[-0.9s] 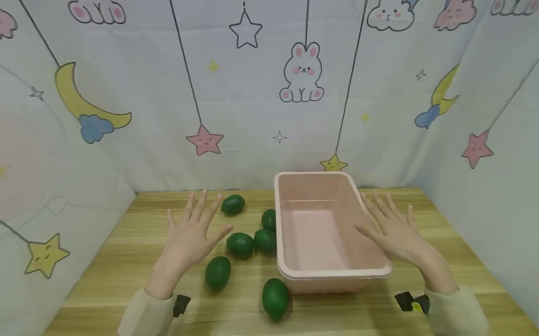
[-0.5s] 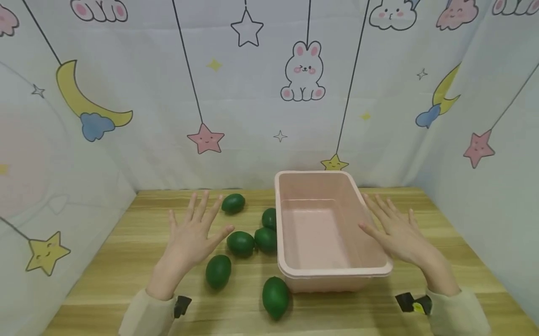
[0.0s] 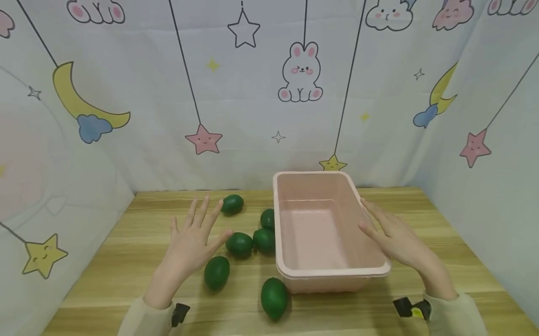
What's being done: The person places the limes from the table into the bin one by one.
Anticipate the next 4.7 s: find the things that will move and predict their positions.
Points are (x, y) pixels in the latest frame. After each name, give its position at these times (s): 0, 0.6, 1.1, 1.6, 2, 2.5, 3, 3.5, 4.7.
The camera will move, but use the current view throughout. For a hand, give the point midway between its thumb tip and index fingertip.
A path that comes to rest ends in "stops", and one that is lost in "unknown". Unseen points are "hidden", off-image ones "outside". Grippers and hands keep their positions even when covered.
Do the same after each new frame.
right hand: (354, 210) (353, 211) (355, 212) (356, 213) (359, 216) stops

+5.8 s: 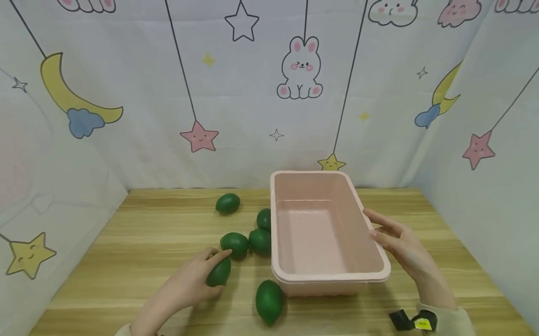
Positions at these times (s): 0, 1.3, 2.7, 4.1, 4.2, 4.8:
green lime: (219, 271) (235, 246) (274, 223) (315, 209) (317, 208) (330, 208)
left hand: (224, 267) (241, 243) (279, 221) (317, 209) (319, 208) (331, 206)

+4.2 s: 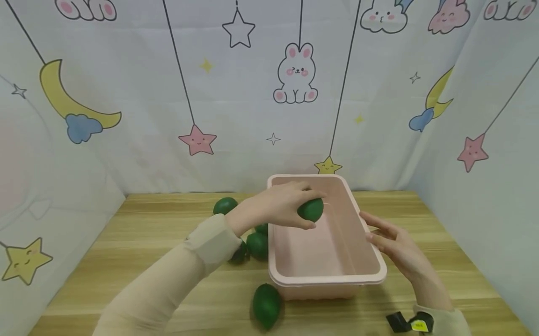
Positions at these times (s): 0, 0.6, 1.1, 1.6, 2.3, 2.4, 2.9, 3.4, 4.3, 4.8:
green lime: (310, 208) (323, 207) (329, 209) (328, 210) (304, 236) stops
left hand: (315, 210) (327, 208) (331, 209) (331, 210) (332, 205) (332, 205) (330, 202) (327, 200) (308, 211) (299, 220)

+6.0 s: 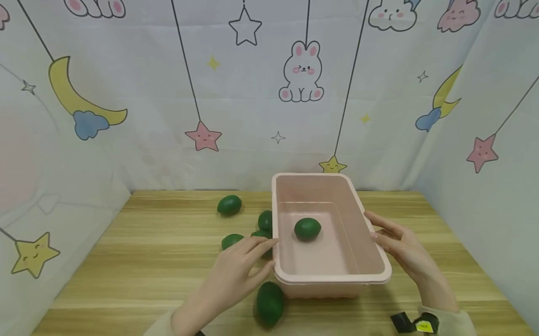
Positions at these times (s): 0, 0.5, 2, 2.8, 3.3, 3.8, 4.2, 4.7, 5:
green lime: (270, 303) (270, 303) (271, 304) (271, 306) (269, 306) (265, 301) (261, 292) (257, 281) (252, 271)
left hand: (272, 250) (265, 261) (275, 295) (272, 300) (272, 301) (267, 296) (263, 287) (260, 275) (255, 266)

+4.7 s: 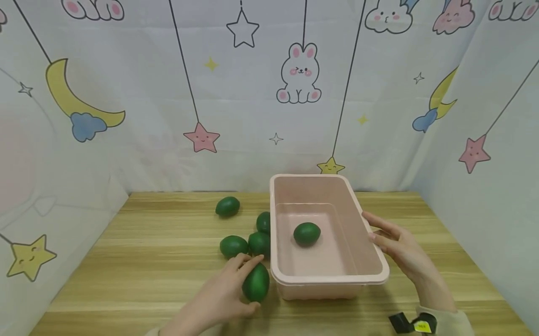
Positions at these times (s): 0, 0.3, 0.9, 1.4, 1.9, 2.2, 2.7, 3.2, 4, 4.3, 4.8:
green lime: (255, 282) (251, 272) (248, 255) (252, 245) (258, 236) (259, 230) (267, 221) (274, 211) (285, 195) (292, 192) (300, 188)
left hand: (258, 276) (253, 267) (250, 250) (251, 240) (256, 231) (260, 226) (268, 216) (275, 207) (286, 192) (292, 189) (301, 187)

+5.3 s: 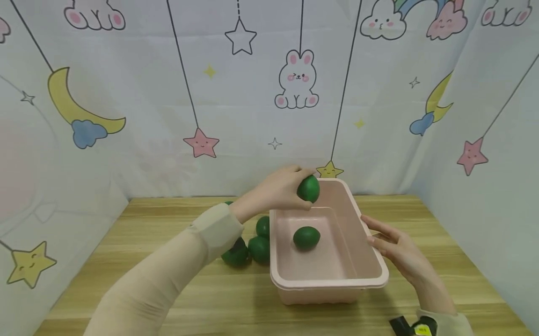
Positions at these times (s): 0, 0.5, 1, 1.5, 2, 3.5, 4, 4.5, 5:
green lime: (308, 189) (315, 189) (321, 192) (327, 200) (331, 207) (297, 222) stops
left hand: (309, 188) (314, 189) (319, 193) (324, 203) (326, 209) (328, 202) (328, 199) (326, 198) (311, 196)

